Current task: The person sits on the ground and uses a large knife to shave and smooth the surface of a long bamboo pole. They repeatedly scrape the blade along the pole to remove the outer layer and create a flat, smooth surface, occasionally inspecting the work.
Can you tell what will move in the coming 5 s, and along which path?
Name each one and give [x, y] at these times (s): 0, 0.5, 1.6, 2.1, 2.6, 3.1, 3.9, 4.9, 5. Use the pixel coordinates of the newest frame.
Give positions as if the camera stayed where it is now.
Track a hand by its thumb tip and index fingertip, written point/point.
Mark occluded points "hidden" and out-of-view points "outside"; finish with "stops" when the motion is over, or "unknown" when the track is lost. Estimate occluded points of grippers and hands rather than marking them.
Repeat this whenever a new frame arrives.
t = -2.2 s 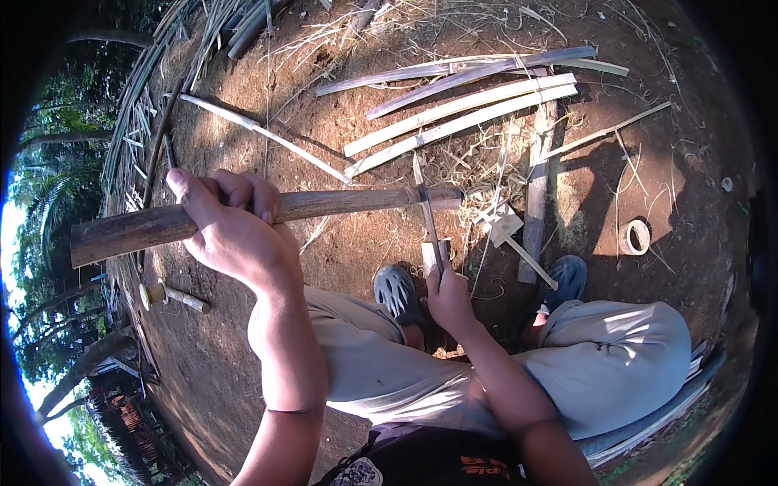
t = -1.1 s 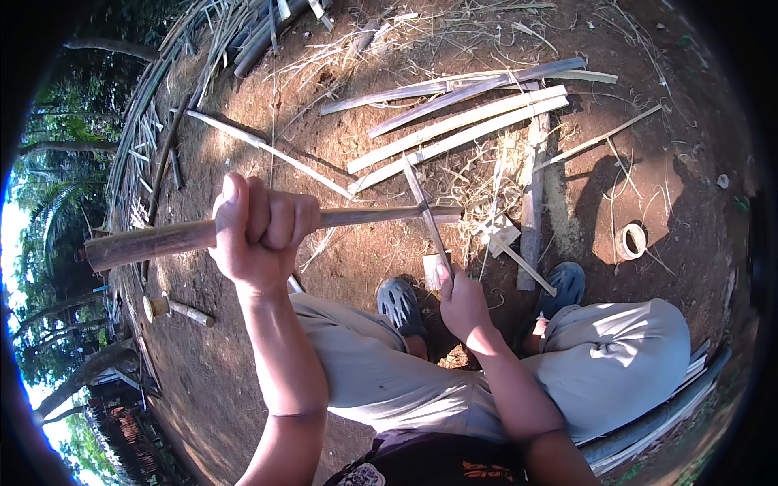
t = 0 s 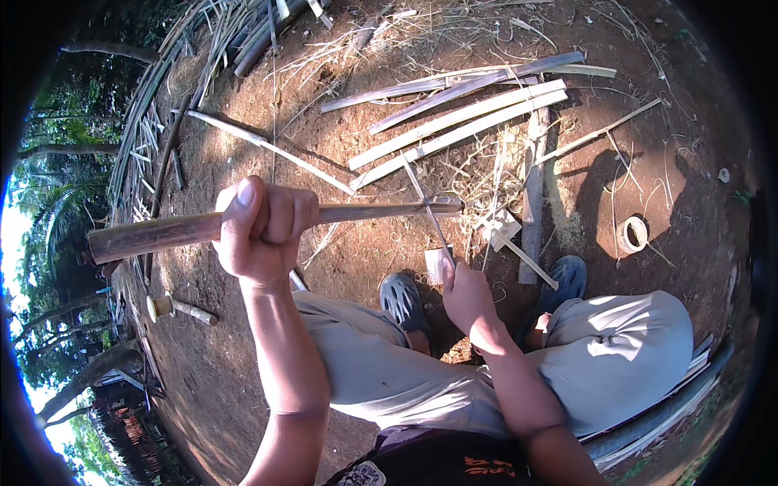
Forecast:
long split bamboo slat: [310, 215] [312, 217] [295, 195] [289, 182] [257, 203] [275, 196] [275, 201] [286, 193] [276, 193]
large knife with wooden handle: [439, 233] [426, 234] [471, 251] [462, 226] [475, 219] [460, 218] [437, 219] [448, 209] [438, 224]
left hand: [235, 184]/[248, 236] [245, 188]/[249, 239] [165, 208]/[249, 148] [251, 91]/[291, 143] [242, 118]/[266, 178] [264, 114]/[295, 162] [248, 112]/[280, 157] [256, 99]/[286, 143] [249, 106]/[278, 151]
right hand: [443, 265]/[450, 267] [446, 262]/[452, 266] [469, 266]/[474, 278] [464, 259]/[466, 268] [476, 249]/[473, 262] [468, 252]/[467, 261] [448, 254]/[451, 260] [449, 249]/[456, 254] [441, 253]/[448, 257]

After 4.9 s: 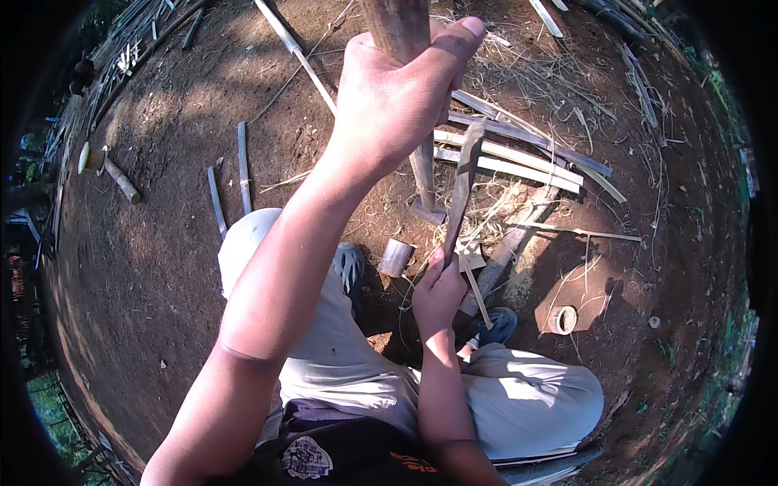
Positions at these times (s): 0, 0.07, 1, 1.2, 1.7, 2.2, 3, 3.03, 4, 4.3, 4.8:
long split bamboo slat: [415, 122] [410, 114] [411, 121] [423, 122] [417, 127] [415, 129] [344, 101] [343, 104] [328, 107] [319, 97] [313, 89]
large knife with wooden handle: [456, 219] [435, 224] [452, 218] [439, 235] [443, 225] [434, 253] [419, 244] [418, 244] [423, 239] [442, 241] [428, 239]
short brown bamboo cylinder: [395, 258] [395, 258] [395, 258] [395, 258] [395, 258] [395, 258] [395, 258] [395, 258] [391, 266] [404, 243] [410, 242]
left hand: [480, 31]/[460, 84] [472, 30]/[450, 83] [462, 8]/[457, 54] outside/[476, 39] outside/[466, 25] outside/[456, 26] [292, 4]/[294, 20] [288, 6]/[289, 22] [267, 12]/[264, 29] [229, 5]/[228, 22] [210, 14]/[213, 29]
right hand: [441, 252]/[438, 259] [425, 251]/[425, 256] [438, 252]/[436, 264] [434, 258]/[433, 269] [432, 262]/[433, 269] [428, 272]/[428, 283] [388, 271]/[416, 253] [390, 271]/[416, 252] [396, 258]/[401, 256] [417, 243]/[421, 242] [398, 246]/[405, 252]

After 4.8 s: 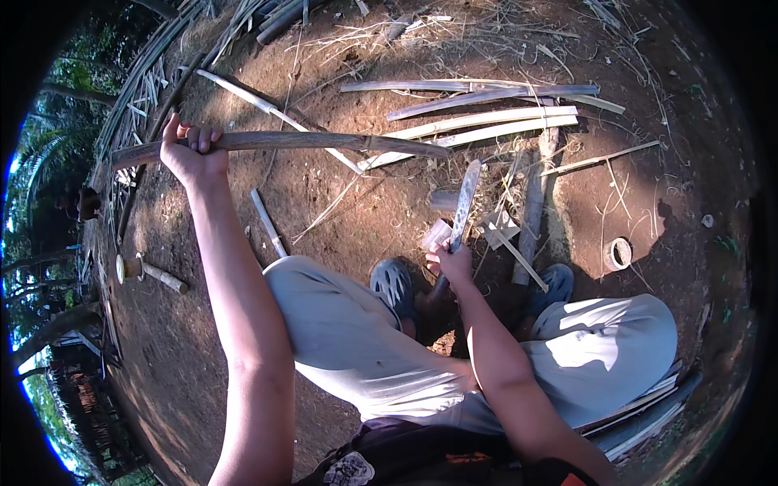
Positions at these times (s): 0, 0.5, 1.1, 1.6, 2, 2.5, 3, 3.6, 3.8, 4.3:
long split bamboo slat: [289, 140] [292, 140] [302, 139] [327, 122] [338, 118] [338, 106] [431, 87] [590, 122] [594, 143] [566, 123]
large knife with wooden handle: [458, 228] [448, 229] [440, 199] [456, 196] [462, 201] [465, 199] [576, 164] [686, 112] [680, 123] [659, 91]
short brown bamboo cylinder: [438, 237] [456, 220] stops
left hand: [175, 117]/[183, 128] [181, 110]/[189, 123] [182, 116]/[190, 111] [188, 97]/[195, 111] [195, 89]/[202, 104] [200, 79]/[209, 88] [196, 98]/[214, 88] [413, 461]/[422, 415] [462, 277]/[437, 247] [550, 204]/[531, 219]
right hand: [433, 246]/[442, 249] [428, 248]/[436, 251] [431, 224]/[444, 208] [443, 222]/[459, 221] [433, 222]/[455, 224] [454, 205]/[461, 221] [587, 113]/[550, 134] [671, 67]/[657, 68] [664, 78]/[651, 78] [653, 117]/[640, 138]

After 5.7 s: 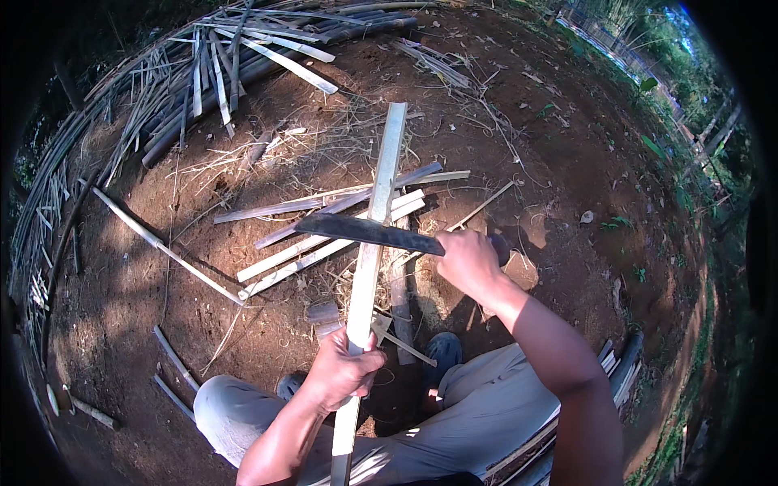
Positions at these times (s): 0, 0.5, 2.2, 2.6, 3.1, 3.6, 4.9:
long split bamboo slat: [363, 292] [376, 298] [377, 282] [380, 271] [383, 276] [376, 277] [381, 253]
large knife with wooden handle: [407, 241] [388, 307] [434, 193] [449, 176] [458, 173] [458, 180] [454, 183]
left hand: [386, 359]/[372, 350] [392, 356]/[378, 346] [368, 383]/[359, 366] [365, 388]/[355, 371] [364, 391]/[354, 374] [365, 390]/[355, 372] [352, 317]/[368, 325]
right hand: [448, 250]/[442, 248] [425, 272]/[425, 269] [466, 216]/[461, 215] [472, 204]/[471, 198] [482, 200]/[480, 198] [480, 207]/[478, 202] [437, 188]/[434, 208]

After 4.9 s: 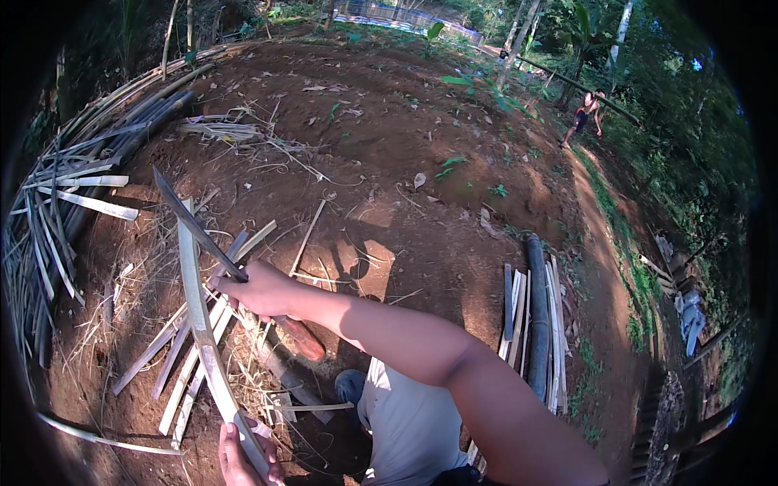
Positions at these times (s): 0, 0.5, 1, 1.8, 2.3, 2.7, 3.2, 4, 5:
long split bamboo slat: [212, 364] [232, 376] [200, 393] [217, 398] [218, 411] [213, 399] [214, 394] [219, 396] [177, 380]
large knife with wooden handle: [229, 265] [232, 263] [222, 425] [201, 329] [212, 355] [215, 316] [231, 283] [236, 244] [155, 337]
left hand: [226, 430]/[245, 426] [241, 421]/[263, 421] [226, 428]/[245, 432] [273, 440]/[258, 441] [270, 447]/[255, 447] [268, 451]/[252, 450] [274, 467]/[254, 456] [278, 481]/[264, 462] [185, 412]/[202, 394]
right hand: [215, 282]/[229, 297] [217, 287]/[235, 307] [250, 402]/[237, 389] [242, 340]/[246, 336] [242, 334]/[244, 332] [249, 306]/[249, 303] [274, 291]/[273, 291] [277, 256]/[277, 256] [166, 355]/[189, 360]

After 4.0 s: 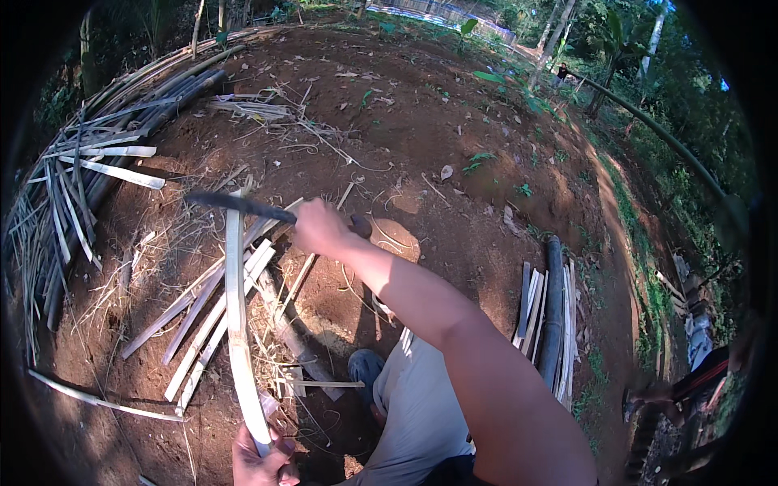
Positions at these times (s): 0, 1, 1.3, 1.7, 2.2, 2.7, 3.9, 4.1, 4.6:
long split bamboo slat: [241, 358] [199, 338] [203, 310] [233, 270] [207, 317] [150, 344] [170, 337] [159, 338] [180, 352]
large knife with wooden handle: [274, 213] [183, 294] [185, 254] [241, 208] [210, 233] [195, 392] [192, 342] [202, 392] [207, 370]
left hand: [287, 449]/[276, 429] [204, 371]/[223, 356] [207, 341]/[225, 330] [280, 378]/[274, 378] [237, 404]/[251, 409] [186, 407]/[203, 412] [205, 402]/[218, 411] [201, 404]/[213, 413] [208, 393]/[221, 405]
right hand: [313, 228]/[313, 228] [192, 311]/[215, 320] [175, 281]/[207, 291] [214, 220]/[236, 242] [185, 238]/[210, 260] [217, 381]/[225, 373] [219, 333]/[227, 340] [211, 373]/[221, 373] [225, 352]/[236, 359]

